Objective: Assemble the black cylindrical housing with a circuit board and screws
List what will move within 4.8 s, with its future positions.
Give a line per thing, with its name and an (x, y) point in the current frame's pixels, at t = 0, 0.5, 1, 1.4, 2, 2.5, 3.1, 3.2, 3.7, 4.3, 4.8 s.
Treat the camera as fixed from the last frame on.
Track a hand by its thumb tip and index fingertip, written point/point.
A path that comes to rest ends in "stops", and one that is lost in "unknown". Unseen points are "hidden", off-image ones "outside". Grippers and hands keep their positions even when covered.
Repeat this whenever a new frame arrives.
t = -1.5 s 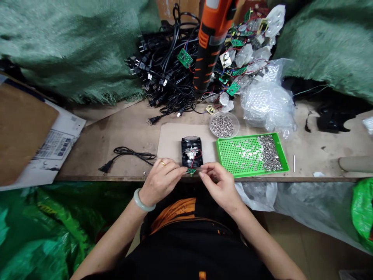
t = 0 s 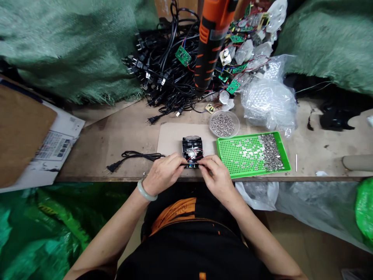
black power cord with plug: (134, 156) (132, 155) (129, 155) (129, 154) (127, 167) (137, 173) (145, 172) (145, 172) (180, 182) (188, 182) (188, 184)
left hand: (182, 164)/(186, 165) (177, 164)/(182, 165) (178, 165)/(181, 166) (179, 168)/(181, 167) (169, 173)/(173, 173) (181, 178)/(183, 178) (189, 174)/(187, 176) (187, 168)/(190, 169) (186, 163)/(189, 166) (187, 164)/(190, 166) (186, 164)/(195, 160)
right hand: (202, 166)/(196, 164) (199, 167)/(191, 163) (197, 169)/(188, 165) (197, 170)/(188, 165) (198, 170)/(190, 164) (199, 173)/(197, 174) (187, 181)/(189, 190) (187, 181)/(193, 190) (202, 174)/(200, 181) (202, 167)/(199, 165) (198, 173)/(195, 164)

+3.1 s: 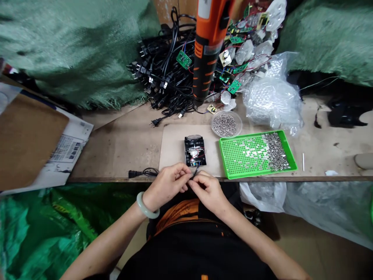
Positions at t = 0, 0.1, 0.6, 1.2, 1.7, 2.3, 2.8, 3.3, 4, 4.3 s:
black power cord with plug: (149, 172) (149, 172) (183, 182) (192, 183) (191, 185) (192, 184) (193, 182) (193, 181) stops
left hand: (192, 174)/(191, 176) (190, 169)/(193, 170) (189, 163)/(192, 167) (190, 164)/(193, 166) (189, 165)/(198, 161) (188, 165)/(198, 163) stops
right hand: (190, 181)/(193, 190) (190, 181)/(196, 190) (205, 174)/(203, 181) (205, 167)/(202, 166) (201, 173)/(198, 164) (201, 167)/(199, 169) (201, 167)/(199, 168) (200, 165)/(198, 167) (196, 162)/(205, 159) (199, 163)/(204, 159)

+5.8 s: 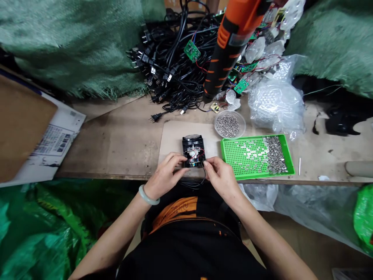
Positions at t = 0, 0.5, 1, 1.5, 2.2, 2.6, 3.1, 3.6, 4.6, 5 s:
left hand: (186, 169)/(187, 162) (189, 162)/(184, 162) (189, 163)/(190, 158) (190, 161)/(194, 155) (191, 158)/(199, 155) (195, 157)/(197, 156) (193, 156)/(193, 159) (191, 155)/(192, 159) (192, 154)/(193, 158) (194, 156)/(196, 158)
right hand: (204, 162)/(203, 165) (201, 164)/(202, 169) (205, 155)/(202, 155) (201, 159)/(200, 162) (205, 160)/(202, 159) (200, 162)/(198, 161) (201, 162)/(199, 161) (201, 157)/(199, 165) (200, 159)/(198, 166) (195, 163)/(193, 162)

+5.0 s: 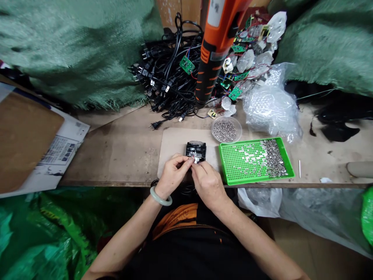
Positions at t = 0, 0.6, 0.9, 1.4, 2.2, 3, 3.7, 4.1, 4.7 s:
left hand: (192, 161)/(194, 163) (188, 161)/(190, 165) (190, 160)/(188, 166) (190, 160)/(187, 168) (188, 163)/(189, 160) (182, 161)/(185, 163) (181, 166)/(183, 165) (183, 167)/(187, 163) (188, 167)/(183, 165)
right hand: (194, 168)/(192, 167) (198, 163)/(196, 170) (194, 163)/(193, 169) (193, 167)/(190, 166) (195, 167)/(190, 162) (201, 166)/(195, 159) (203, 167)/(202, 159) stops

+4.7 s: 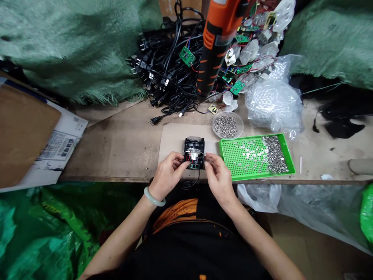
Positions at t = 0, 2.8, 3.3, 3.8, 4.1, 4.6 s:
black half-cylinder housing cover: hidden hidden hidden hidden (126, 121) (179, 166)
left hand: (188, 163)/(183, 161) (122, 104)/(117, 103) (123, 88)/(115, 82) (129, 100)/(124, 97) (125, 117)/(129, 119) (171, 162)/(179, 163)

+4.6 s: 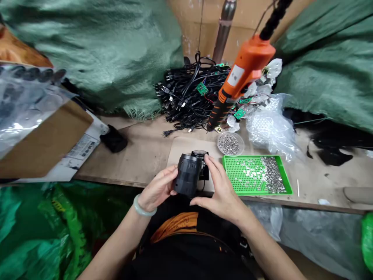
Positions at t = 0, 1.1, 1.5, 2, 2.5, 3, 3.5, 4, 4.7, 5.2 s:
black housing half with reflector and wiring: (202, 164) (202, 164) (195, 165) (194, 165) hidden hidden hidden hidden (200, 171) (196, 172)
black half-cylinder housing cover: (188, 175) (213, 174) (200, 162) (198, 162) (199, 162) (198, 165) (199, 165) (199, 163) (201, 166) (197, 167)
left hand: (182, 170)/(186, 172) (188, 172)/(194, 167) (187, 156)/(190, 151) (189, 157)/(193, 151) (191, 159)/(193, 151) (198, 164)/(194, 152) (199, 165)/(194, 153) (198, 163)/(195, 151) (197, 162)/(192, 151) (195, 160)/(193, 152)
right hand: (189, 201)/(205, 156) (214, 192)/(221, 160) (204, 179)/(204, 147) (203, 176)/(200, 146) (204, 175)/(201, 147) (192, 184)/(202, 150) (198, 175)/(203, 151) (202, 166)/(206, 147) (207, 165)/(214, 155) (192, 177)/(203, 159)

